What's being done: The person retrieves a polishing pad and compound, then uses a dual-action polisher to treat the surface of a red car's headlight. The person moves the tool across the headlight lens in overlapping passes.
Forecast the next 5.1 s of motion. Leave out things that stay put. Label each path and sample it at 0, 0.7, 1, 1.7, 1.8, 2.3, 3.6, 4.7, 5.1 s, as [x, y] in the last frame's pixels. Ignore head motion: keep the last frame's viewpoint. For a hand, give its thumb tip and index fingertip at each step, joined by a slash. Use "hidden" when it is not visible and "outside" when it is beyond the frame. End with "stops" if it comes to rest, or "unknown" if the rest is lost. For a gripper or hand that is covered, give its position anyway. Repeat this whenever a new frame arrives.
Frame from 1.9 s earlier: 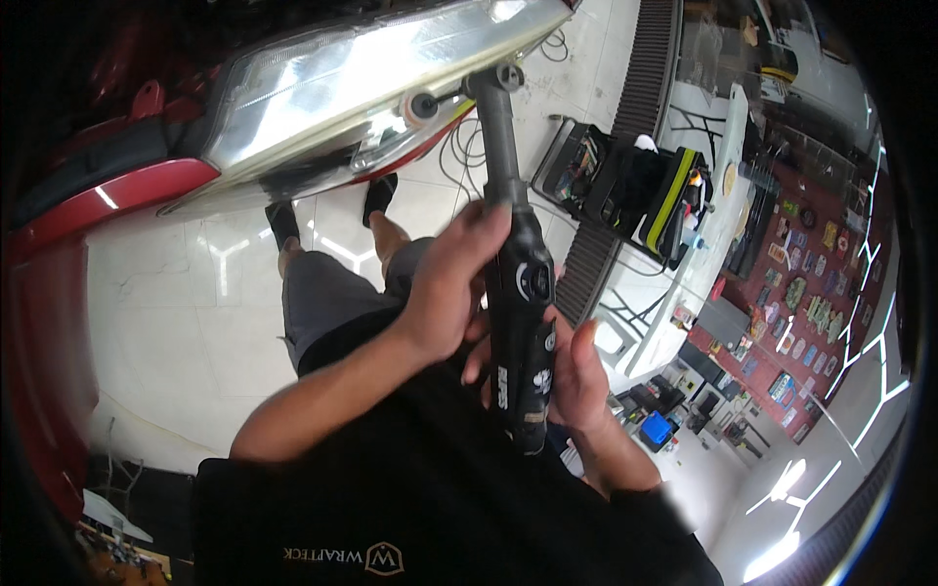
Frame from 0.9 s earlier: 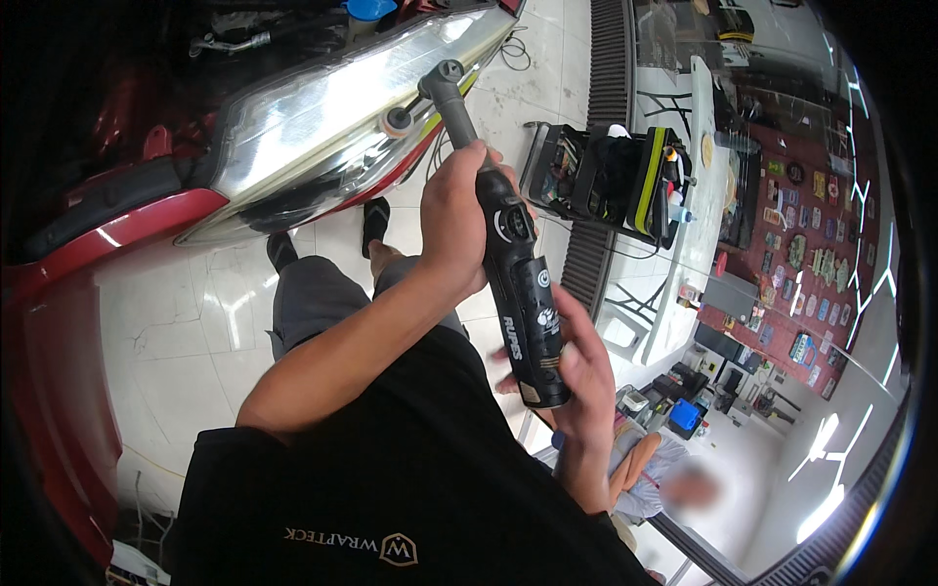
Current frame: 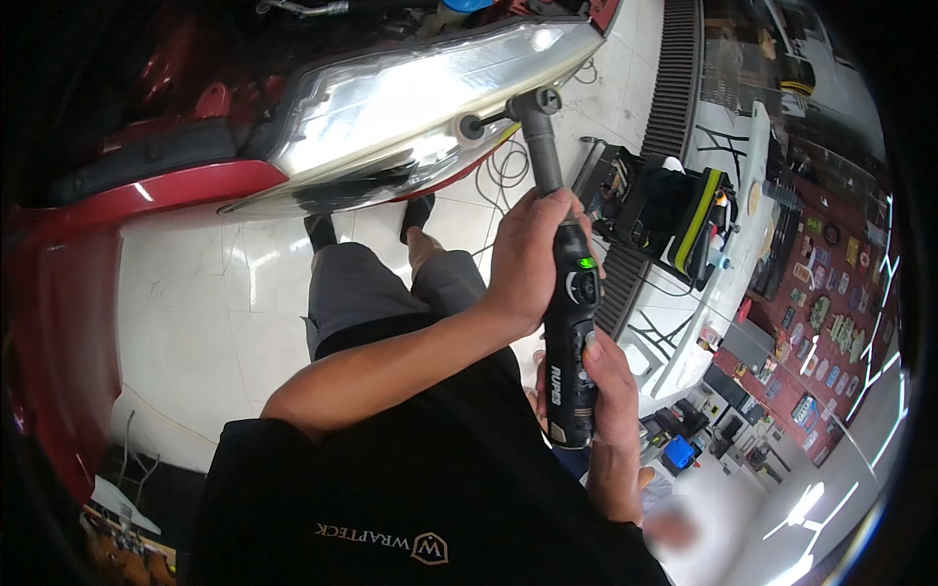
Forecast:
black and gray mini polisher: [569, 249] [564, 244] [550, 244] [577, 236] [575, 236] [552, 246] [540, 249] [509, 275] [502, 279]
left hand: [558, 193]/[578, 215] [528, 188]/[568, 217] [500, 192]/[553, 217] [534, 184]/[579, 206] [532, 185]/[577, 209] [502, 198]/[551, 212] [478, 195]/[539, 219] [429, 232]/[493, 234] [414, 237]/[486, 239]
right hand: [593, 344]/[553, 342] [609, 360]/[576, 342] [617, 367]/[589, 349] [635, 352]/[602, 342] [634, 353]/[600, 343] [622, 374]/[595, 355] [612, 381]/[590, 363] [582, 417]/[569, 379] [574, 428]/[564, 389]

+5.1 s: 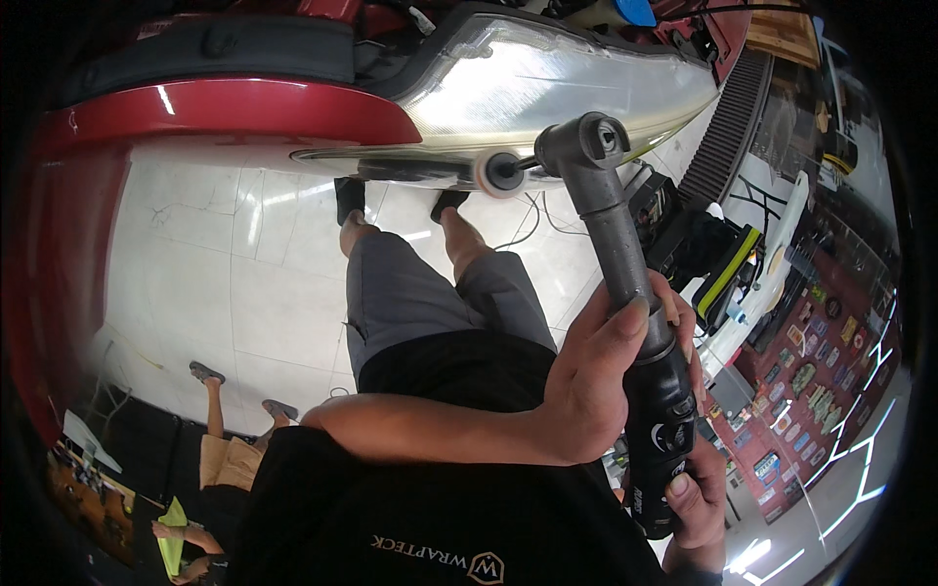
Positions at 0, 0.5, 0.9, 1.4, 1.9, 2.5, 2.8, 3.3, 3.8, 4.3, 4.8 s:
black and gray mini polisher: [651, 343] [634, 346] [667, 335] [679, 324] [681, 325] [721, 292] [725, 291] [713, 302] [722, 290] [724, 291] [702, 305]
left hand: [628, 299]/[665, 309] [613, 304]/[656, 303] [656, 284]/[683, 288] [673, 273]/[695, 285] [675, 269]/[695, 289] [718, 242]/[731, 259] [722, 240]/[733, 255] [712, 249]/[721, 267] [730, 239]/[733, 256] [732, 240]/[737, 254] [718, 254]/[722, 265]
right hand: [671, 488]/[643, 442] [667, 492]/[641, 439] [699, 468]/[660, 425] [710, 459]/[671, 418] [713, 457]/[679, 415] [751, 416]/[706, 383] [751, 415]/[707, 383] [747, 415]/[706, 391] [750, 401]/[721, 372] [751, 402]/[718, 376] [739, 415]/[710, 375]

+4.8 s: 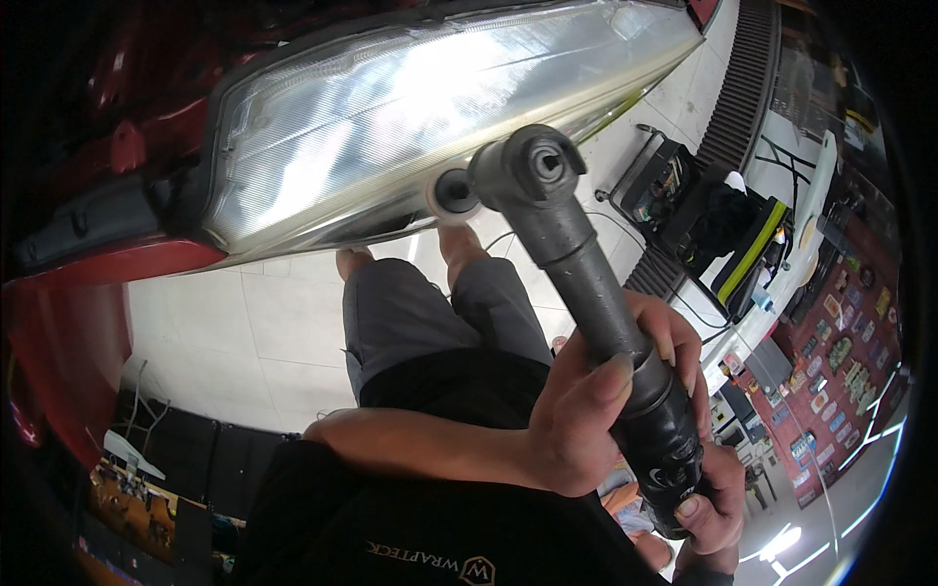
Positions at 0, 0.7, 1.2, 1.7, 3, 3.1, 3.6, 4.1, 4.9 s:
black and gray mini polisher: [642, 384] [724, 319] [739, 287] [725, 299] [717, 275] [716, 273] [719, 261] [700, 254] [731, 291]
left hand: [615, 370]/[667, 342] [722, 275]/[741, 268] [745, 243]/[753, 248] [730, 254]/[739, 261] [693, 233]/[735, 235] [691, 232]/[735, 233] [686, 216]/[731, 226] [682, 215]/[671, 183] [660, 180]/[673, 150]
right hand: [681, 514]/[672, 441] [743, 443]/[721, 397] [763, 405]/[718, 375] [753, 414]/[716, 380] [760, 374]/[731, 333] [763, 372]/[730, 332] [755, 363]/[725, 272] [761, 362]/[728, 259] [732, 398]/[731, 290]

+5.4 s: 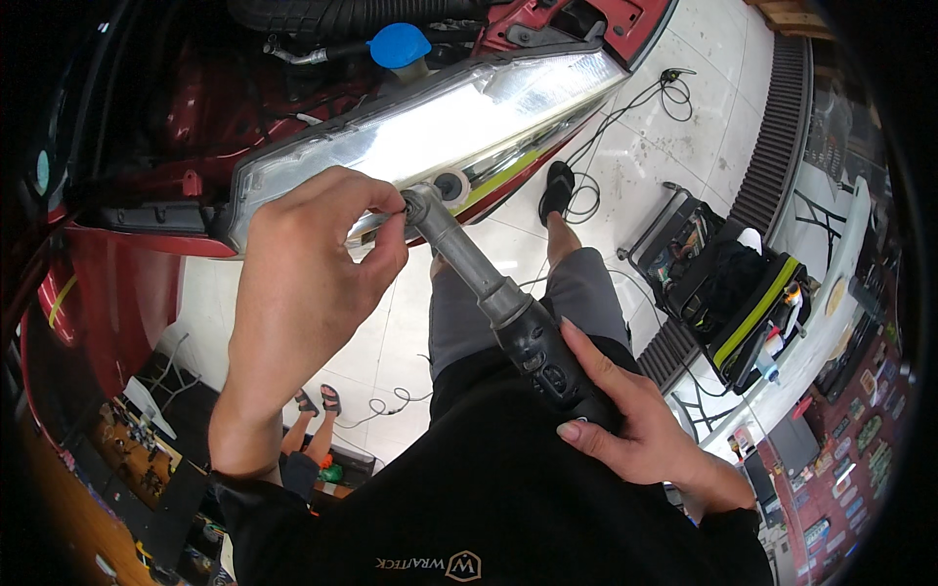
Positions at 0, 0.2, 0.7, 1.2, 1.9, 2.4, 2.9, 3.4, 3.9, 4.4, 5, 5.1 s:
black and gray mini polisher: [511, 312] [511, 313] [514, 312] [516, 312] [503, 279] [507, 281] [521, 303] [518, 299] [522, 307] [625, 345] [844, 377] [849, 383]
left hand: [384, 227]/[388, 210] [386, 233]/[389, 212] [385, 232]/[387, 211] [390, 229]/[391, 201] [552, 418]/[569, 362] [547, 408]/[588, 352] [539, 411]/[559, 297] [521, 383]/[531, 298] [415, 222]/[395, 210] [643, 322]/[680, 316] [899, 346]/[868, 352] [898, 356]/[867, 360]
right hand: [562, 436]/[571, 323] [562, 436]/[571, 324] [565, 430]/[573, 320] [569, 421]/[574, 318] [572, 423]/[577, 326] [578, 423]/[584, 327] [576, 418]/[582, 316] [576, 422]/[583, 315] [591, 404]/[582, 316] [744, 433]/[680, 352] [736, 573]/[794, 543] [746, 564]/[804, 524]

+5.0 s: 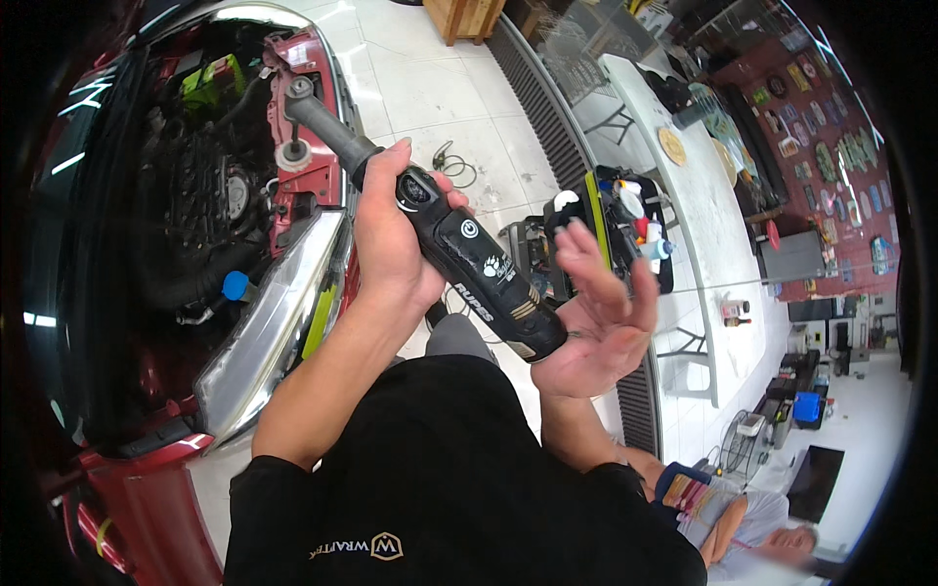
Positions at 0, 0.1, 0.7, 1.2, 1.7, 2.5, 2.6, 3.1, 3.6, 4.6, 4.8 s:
black and gray mini polisher: [418, 195] [409, 193] [378, 307] [365, 302] [376, 335] [343, 330] [339, 332] [314, 358] [316, 348] [321, 358] [328, 349]
left hand: [400, 140]/[421, 166] [392, 145]/[408, 173] [364, 287]/[392, 297] [352, 286]/[379, 286] [332, 330]/[351, 314] [302, 335]/[318, 316] [299, 336]/[314, 317] [275, 360]/[284, 346] [277, 356]/[289, 335] [277, 363]/[292, 341] [283, 356]/[297, 333]
right hand: [631, 349]/[646, 260] [612, 332]/[612, 243] [422, 343]/[412, 340] [414, 334]/[405, 326] [428, 354]/[442, 360] [374, 356]/[417, 358] [369, 357]/[411, 359] [339, 374]/[386, 376] [341, 366]/[387, 368] [355, 375]/[389, 374] [363, 365]/[399, 364]

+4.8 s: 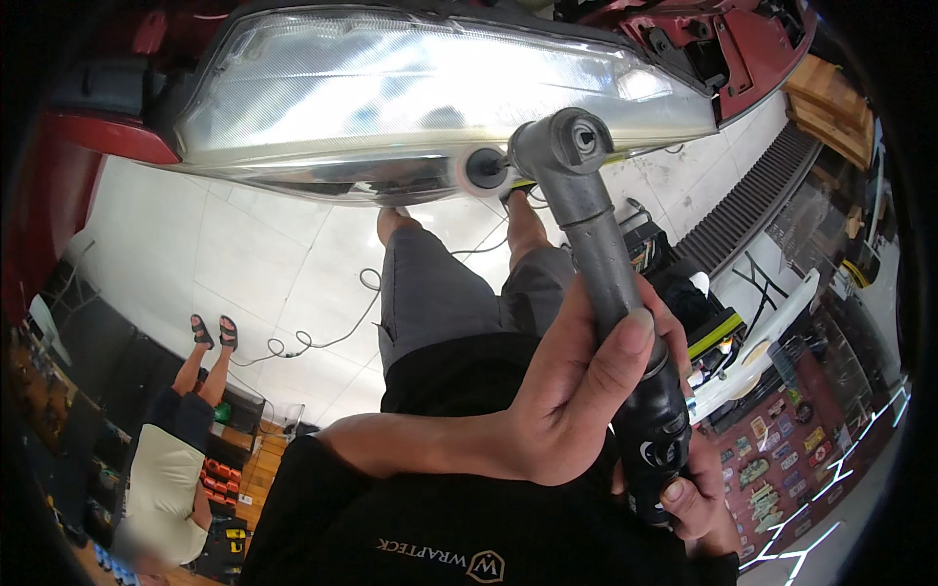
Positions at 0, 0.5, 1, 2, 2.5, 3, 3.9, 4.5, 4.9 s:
black and gray mini polisher: [640, 366] [687, 346] [686, 345] [686, 330] [718, 311] [681, 327] [721, 305] [706, 314] [718, 301]
left hand: [625, 333]/[661, 305] [691, 306]/[711, 295] [695, 304]/[711, 294] [714, 307]/[720, 286] [738, 294]/[742, 280] [702, 308]/[712, 279] [741, 289]/[748, 269] [732, 291]/[727, 272] [740, 285]/[740, 265]
right hand: [667, 490]/[632, 432] [702, 459]/[665, 416] [706, 450]/[663, 413] [710, 420]/[681, 386] [734, 398]/[700, 369] [708, 417]/[687, 365] [734, 386]/[707, 357] [728, 404]/[708, 350] [732, 380]/[714, 329]

